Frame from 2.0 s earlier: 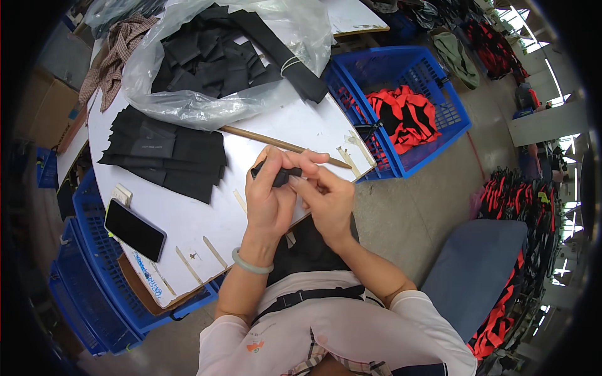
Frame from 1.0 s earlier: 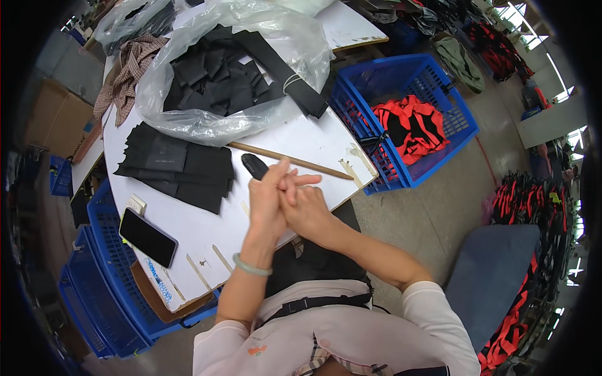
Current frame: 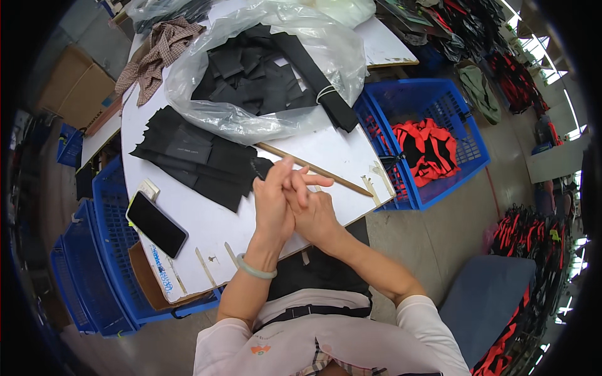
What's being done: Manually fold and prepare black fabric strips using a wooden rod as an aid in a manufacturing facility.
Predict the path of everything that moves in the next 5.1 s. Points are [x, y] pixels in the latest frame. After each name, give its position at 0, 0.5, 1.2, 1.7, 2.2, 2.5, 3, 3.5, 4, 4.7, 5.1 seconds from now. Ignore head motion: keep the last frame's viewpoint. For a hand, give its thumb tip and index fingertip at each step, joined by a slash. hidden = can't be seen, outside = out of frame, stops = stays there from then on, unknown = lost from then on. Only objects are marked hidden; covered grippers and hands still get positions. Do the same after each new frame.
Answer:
wooden rod: [315, 169] [313, 171] [307, 210] [279, 207] [299, 205] [264, 173] [276, 174] [289, 196] [314, 158] [319, 162] [319, 162]
short black fabric sleeve: [265, 170] [236, 158] [240, 161] [219, 147] [219, 170] [254, 174] [260, 168] [236, 167] [292, 199] [298, 173] [280, 169]
left hand: [289, 159]/[290, 187] [212, 139]/[231, 158] [223, 148]/[237, 177] [216, 141]/[242, 169] [236, 142]/[244, 174] [287, 165]/[284, 200] [239, 157]/[291, 174] [210, 156]/[240, 145] [289, 181]/[314, 189] [270, 169]/[281, 162] [271, 153]/[293, 149]
right hand: [284, 204]/[276, 186] [356, 192]/[361, 184] [366, 246]/[368, 235] [323, 263]/[317, 266] [368, 247]/[366, 242] [333, 234]/[335, 236] [326, 241]/[319, 247] [345, 245]/[343, 247] [339, 167]/[341, 157] [321, 166]/[325, 174] [318, 89]/[325, 93]

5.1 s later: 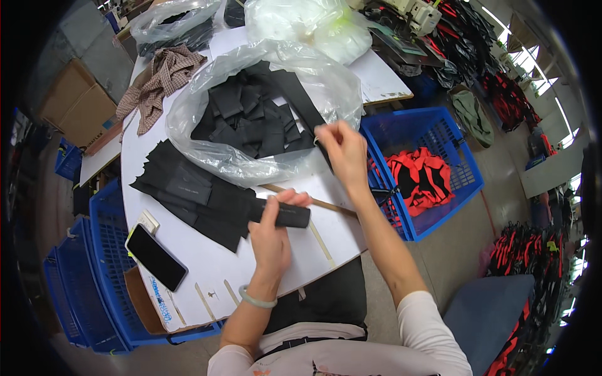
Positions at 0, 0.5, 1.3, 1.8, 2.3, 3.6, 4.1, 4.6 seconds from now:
short black fabric sleeve: [281, 213] [288, 218] [308, 128] [302, 125] [280, 240] [297, 241] [287, 240] [289, 239]
long black fabric strip: hidden hidden [305, 102] [349, 68] [323, 256] [341, 255] [328, 266] [336, 260]
left hand: [272, 198]/[293, 194] [287, 203]/[303, 201] [307, 138]/[313, 115] [300, 131]/[307, 116] [295, 230]/[294, 233] [294, 218]/[302, 221] [278, 215]/[284, 217] [266, 215]/[285, 224]
right hand: [319, 133]/[324, 136] [307, 110]/[313, 107] [311, 106]/[314, 96] [380, 81]/[385, 80] [330, 257]/[331, 251] [346, 257]/[349, 255] [331, 267]/[333, 267] [335, 260]/[339, 260]

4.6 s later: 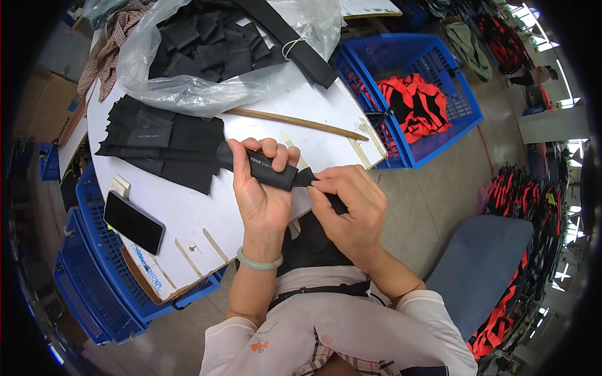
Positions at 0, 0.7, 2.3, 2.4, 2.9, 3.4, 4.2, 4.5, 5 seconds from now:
short black fabric sleeve: [261, 167] [259, 167] [347, 212] [350, 214] [359, 180] [323, 160] [159, 128] [154, 127] [154, 127]
long black fabric strip: [322, 188] [299, 191] [362, 193] [370, 183] [358, 169] [323, 157] [166, 133] [161, 131] [161, 131]
short black fabric sleeve: hidden hidden hidden hidden hidden hidden [224, 57] [244, 55] [273, 139]
left hand: [229, 142]/[253, 150] [257, 137]/[270, 158] [366, 210]/[365, 206] [370, 213]/[369, 218] [361, 197]/[368, 202] [331, 182]/[337, 177] [172, 134]/[144, 135] [177, 144]/[172, 134] [269, 137]/[292, 124]
right hand: [321, 189]/[325, 187] [298, 214]/[299, 194] [373, 199]/[370, 170] [386, 160]/[392, 169] [346, 152]/[348, 148] [313, 121]/[307, 125] [235, 58]/[240, 45] [260, 37]/[270, 35] [334, 137]/[327, 131]

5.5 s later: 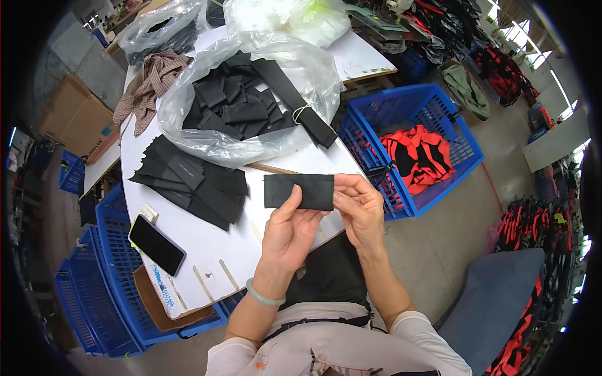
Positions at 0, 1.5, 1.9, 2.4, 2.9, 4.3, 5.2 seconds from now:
short black fabric sleeve: [299, 192] [328, 192] [326, 203] [277, 178] [257, 179] [287, 237] [298, 219]
left hand: [293, 188]/[311, 184] [329, 208]/[325, 198] [328, 214]/[323, 206] [276, 195]/[275, 192] [257, 187]/[260, 190] [276, 232]/[273, 251] [286, 225]/[286, 221]
right hand: [336, 197]/[334, 177] [342, 208]/[341, 201] [332, 208]/[334, 200] [297, 187]/[292, 184] [271, 175]/[274, 144] [308, 255]/[274, 214] [309, 226]/[308, 215]

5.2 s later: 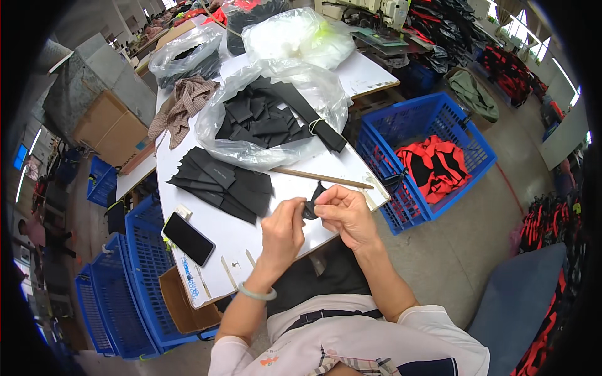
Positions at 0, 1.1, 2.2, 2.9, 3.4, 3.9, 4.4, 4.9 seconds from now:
short black fabric sleeve: [313, 200] [313, 177] [312, 184] [296, 201] [286, 175] [290, 171] [326, 171] [310, 196]
left hand: [303, 205]/[303, 202] [297, 188]/[307, 172] [287, 172]/[294, 155] [305, 187]/[307, 198] [277, 149]/[291, 163] [287, 142]/[291, 163] [300, 145]/[317, 163] [299, 158]/[305, 178]
right hand: [322, 205]/[321, 196] [338, 173]/[337, 162] [327, 200]/[314, 211] [303, 207]/[302, 243] [287, 184]/[287, 195] [298, 187]/[299, 186] [332, 173]/[328, 186] [320, 205]/[314, 200]

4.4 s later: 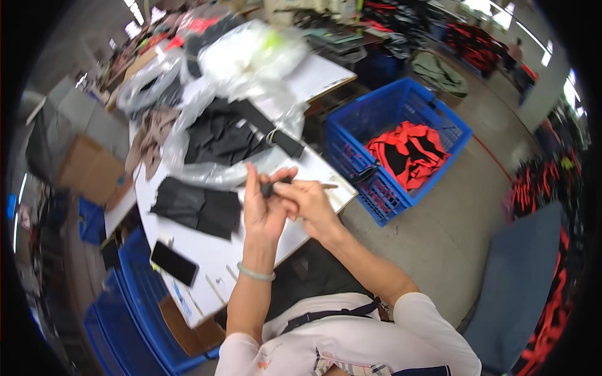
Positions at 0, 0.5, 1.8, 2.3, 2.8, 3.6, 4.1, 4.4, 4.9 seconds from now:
wooden rod: [306, 184] [306, 184] [306, 184] [306, 184] [306, 184] [306, 184] [268, 195] [265, 219] [193, 211]
short black fabric sleeve: [274, 187] [265, 213] [256, 168] [251, 182] [235, 186] [212, 192] [195, 222] [188, 223] [229, 210]
left hand: [247, 168]/[265, 181] [247, 180]/[256, 197] [246, 153]/[259, 162] [266, 173]/[269, 180] [229, 160]/[232, 179] [213, 171]/[219, 190] [181, 205]/[195, 216] [175, 209]/[184, 217] [239, 196]/[253, 210]
right hand: [279, 188]/[279, 200] [277, 219]/[270, 216] [257, 173]/[259, 172] [282, 204]/[268, 193] [265, 218]/[250, 199] [255, 220]/[255, 214] [304, 200]/[306, 185] [333, 228]/[333, 221] [270, 228]/[262, 218]

